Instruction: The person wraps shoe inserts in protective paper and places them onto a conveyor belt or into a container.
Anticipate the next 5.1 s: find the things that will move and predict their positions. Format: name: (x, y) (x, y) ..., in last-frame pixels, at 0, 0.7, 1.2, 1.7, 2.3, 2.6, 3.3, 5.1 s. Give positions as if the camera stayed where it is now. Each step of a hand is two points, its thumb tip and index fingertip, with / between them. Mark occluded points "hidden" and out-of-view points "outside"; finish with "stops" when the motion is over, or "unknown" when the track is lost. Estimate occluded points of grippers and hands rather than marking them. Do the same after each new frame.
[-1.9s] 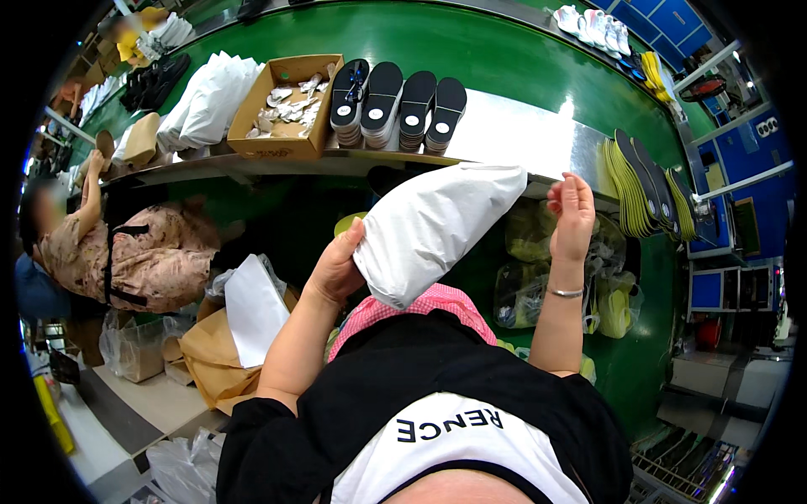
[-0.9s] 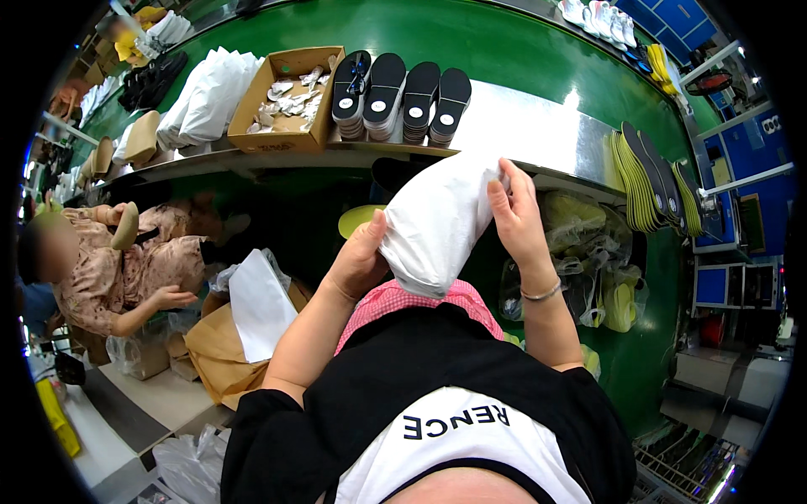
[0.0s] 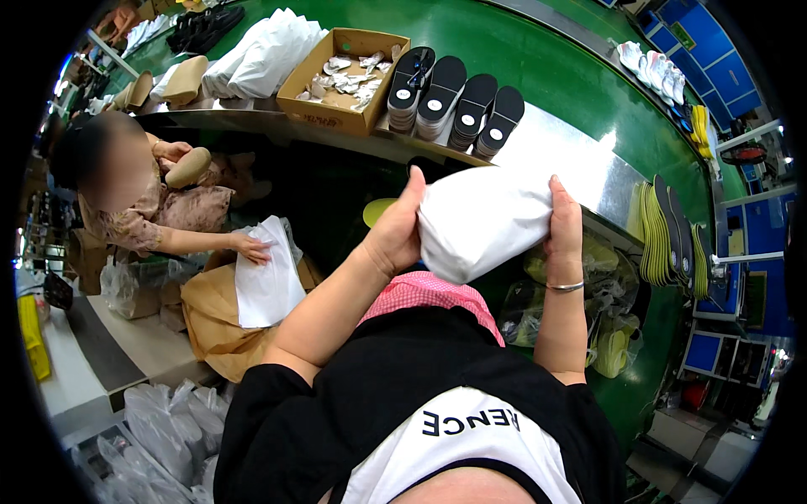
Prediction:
white paper-wrapped bundle of shoe inserts: (482, 220) (499, 227) (475, 214) (485, 234) (505, 219) (487, 195) (360, 141) (263, 63)
left hand: (416, 168)/(469, 183) (453, 223)/(489, 234) (433, 244)/(456, 207) (436, 258)/(474, 212) (450, 215)/(484, 210) (421, 198)/(457, 186) (330, 205)/(292, 147) (192, 121)/(195, 132)
right hand: (554, 180)/(536, 180) (562, 191)/(538, 186) (551, 179)/(533, 181) (570, 190)/(556, 213) (574, 183)/(554, 176) (556, 159)/(535, 156) (419, 70)/(398, 90) (369, 216)/(369, 222)

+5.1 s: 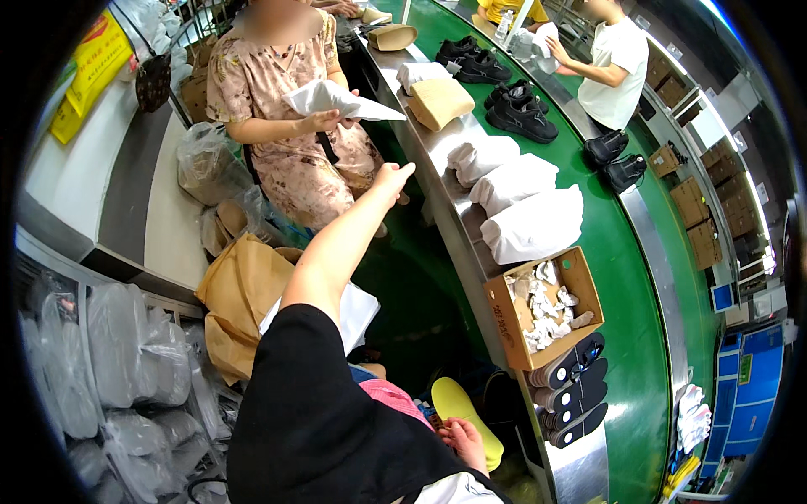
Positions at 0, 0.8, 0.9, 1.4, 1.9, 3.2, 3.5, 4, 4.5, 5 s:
thick stack of brown cardboard shoe inserts: (440, 103) (440, 102) (438, 103) (464, 114) (467, 113) (462, 129) (451, 125) (459, 134) (479, 125) (479, 125)
small stack of brown cardboard shoe inserts: hidden hidden hidden hidden hidden hidden (481, 93) (599, 111) (645, 272) (552, 386)
left hand: (416, 164)/(404, 168) (439, 107)/(411, 113) (440, 113)/(413, 109) (458, 146)/(443, 118) (465, 145)/(437, 112) (454, 150)/(445, 115) (447, 143)/(428, 113) (449, 123)/(426, 130) (450, 123)/(444, 119) (546, 406)/(543, 356)
right hand: (454, 424)/(448, 421) (471, 396)/(466, 393) (484, 391)/(478, 386) (483, 123)/(488, 112) (453, 127)/(460, 126) (460, 107)/(463, 111) (488, 87)/(490, 93) (623, 105)/(618, 114) (636, 292)/(631, 307) (506, 419)/(515, 422)

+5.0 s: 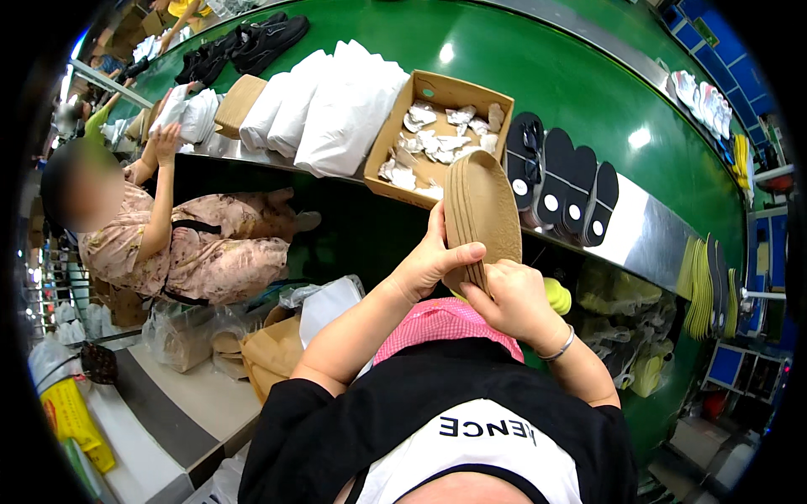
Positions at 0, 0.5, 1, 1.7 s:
small stack of brown cardboard shoe inserts: (482, 217) (520, 296) (526, 275) (628, 279)
left hand: (480, 249)/(456, 195) (534, 338)/(487, 247) (539, 317)/(488, 236) (446, 275)/(414, 222)
right hand: (467, 289)/(483, 282) (531, 311)/(532, 315) (552, 297)/(547, 304) (661, 293)/(638, 302)

